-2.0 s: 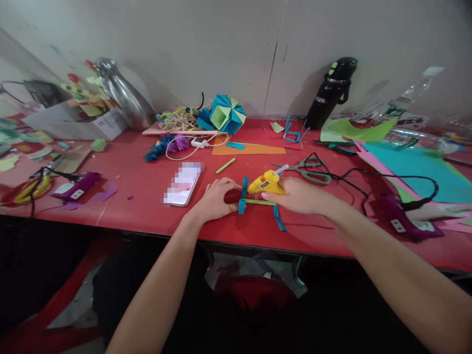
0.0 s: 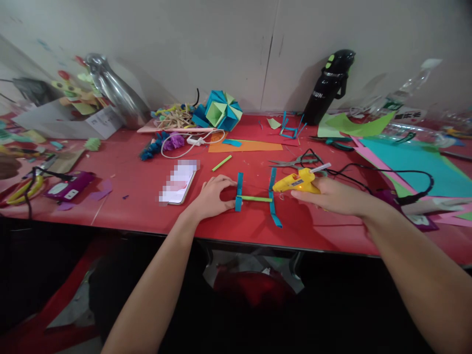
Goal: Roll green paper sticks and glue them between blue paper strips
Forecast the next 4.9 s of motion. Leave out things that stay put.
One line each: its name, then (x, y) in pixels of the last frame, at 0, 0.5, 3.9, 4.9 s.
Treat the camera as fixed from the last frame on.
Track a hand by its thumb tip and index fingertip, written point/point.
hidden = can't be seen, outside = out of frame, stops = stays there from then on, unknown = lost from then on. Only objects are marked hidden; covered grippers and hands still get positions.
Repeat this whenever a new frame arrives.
yellow hot glue gun: (301, 180) (301, 180) (339, 144) (336, 147)
right hand: (294, 193)/(284, 185) (295, 194)/(286, 186) (330, 154)/(338, 145) (301, 184)/(294, 185)

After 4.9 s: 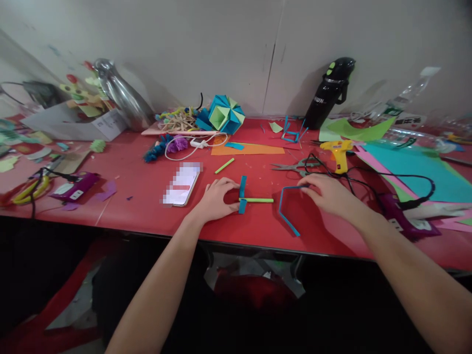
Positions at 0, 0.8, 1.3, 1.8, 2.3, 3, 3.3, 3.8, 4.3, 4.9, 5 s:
rolled green paper stick: (258, 200) (258, 200) (257, 200) (256, 194) (255, 191) (254, 192) (254, 192) (260, 191) (261, 191) (269, 190) (270, 191)
folded blue paper strip: (243, 195) (244, 195) (243, 195) (244, 195) (244, 195) (244, 195) (244, 195) (244, 194) (244, 205) stops
long bent blue paper strip: (281, 206) (286, 204) (300, 232) (300, 232) (300, 232) (300, 232) (300, 232) (291, 213) (274, 203) (281, 196) (281, 195)
left hand: (242, 205)/(240, 189) (244, 205)/(240, 189) (244, 205)/(241, 190) (245, 205)/(241, 190) (245, 205)/(241, 190) (244, 204)/(241, 190) (243, 205)/(248, 193) (241, 202)/(247, 192) (249, 173)/(251, 170) (263, 188)/(263, 192) (261, 187)/(262, 191)
right hand: (304, 188)/(297, 188) (296, 178)/(288, 166) (263, 204)/(259, 200) (266, 195)/(262, 194) (262, 192)/(258, 192) (263, 193)/(257, 194) (262, 193)/(257, 195) (306, 191)/(297, 184) (305, 191)/(306, 190) (286, 175)/(287, 169) (282, 178)/(282, 171)

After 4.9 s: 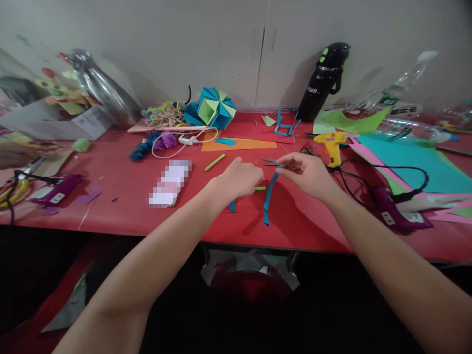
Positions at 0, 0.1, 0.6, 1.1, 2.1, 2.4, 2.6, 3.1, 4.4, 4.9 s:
rolled green paper stick: (259, 188) (260, 188) (258, 189) (259, 188) (260, 188) (260, 188) (259, 188) (259, 187) (247, 188) (248, 189)
folded blue paper strip: (232, 206) (232, 206) (232, 206) (232, 206) (232, 206) (232, 206) (232, 206) (232, 206) (231, 192) (231, 195)
left hand: (253, 186)/(253, 190) (251, 184)/(252, 189) (251, 185)/(252, 188) (250, 186)/(253, 190) (253, 186)/(255, 188) (255, 187)/(255, 187) (254, 186)/(255, 188) (249, 185)/(254, 189) (236, 188)/(232, 188) (236, 188)/(235, 188)
right hand: (276, 172)/(277, 165) (272, 175)/(272, 167) (265, 182)/(269, 186) (264, 179)/(268, 183) (265, 183)/(268, 184) (265, 183)/(267, 184) (265, 183)/(268, 184) (266, 182)/(269, 184) (260, 187)/(267, 187) (260, 187)/(269, 188)

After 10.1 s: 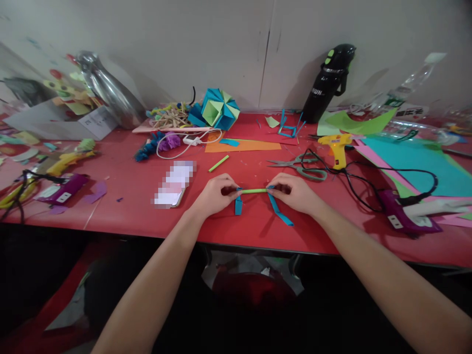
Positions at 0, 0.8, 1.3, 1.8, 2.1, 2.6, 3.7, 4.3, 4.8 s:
rolled green paper stick: (254, 191) (254, 191) (253, 191) (253, 191) (254, 190) (254, 190) (258, 184) (258, 175) (259, 173)
folded blue paper strip: (238, 200) (238, 199) (238, 198) (238, 198) (238, 197) (237, 195) (237, 191) (228, 175) (228, 175)
long bent blue paper strip: (274, 204) (274, 204) (273, 203) (274, 203) (273, 202) (272, 201) (278, 197) (277, 150) (272, 144)
left hand: (242, 192)/(240, 193) (242, 191)/(236, 195) (243, 191)/(237, 195) (241, 192)/(237, 196) (241, 191)/(236, 194) (241, 190)/(235, 193) (242, 183)/(238, 187) (245, 179)/(242, 183) (244, 178)/(241, 181)
right hand: (267, 190)/(268, 191) (266, 190)/(273, 193) (266, 189)/(272, 194) (266, 189)/(272, 193) (267, 189)/(271, 192) (269, 188)/(270, 190) (275, 180)/(275, 182) stops

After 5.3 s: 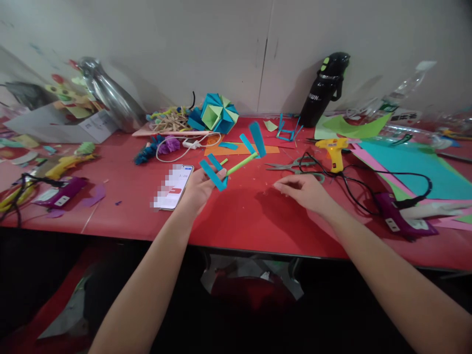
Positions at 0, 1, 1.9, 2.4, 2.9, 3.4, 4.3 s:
rolled green paper stick: (242, 164) (248, 175) (242, 171) (253, 177) (243, 167) (253, 180) (258, 182)
folded blue paper strip: (215, 175) (226, 182) (214, 179) (222, 189) (220, 176) (227, 174) (237, 169)
long bent blue paper strip: (256, 143) (267, 166) (246, 145) (263, 176) (259, 149) (273, 156) (279, 162)
left hand: (227, 173)/(224, 174) (237, 179)/(233, 182) (230, 177)/(229, 179) (234, 183)/(234, 184) (230, 173)/(227, 175) (238, 181)/(237, 181) (237, 183)/(238, 181)
right hand: (275, 186)/(274, 189) (268, 187)/(276, 197) (304, 167)/(302, 170) (271, 194)/(275, 198) (294, 180)/(299, 189) (279, 187)/(274, 173) (276, 188)/(276, 187)

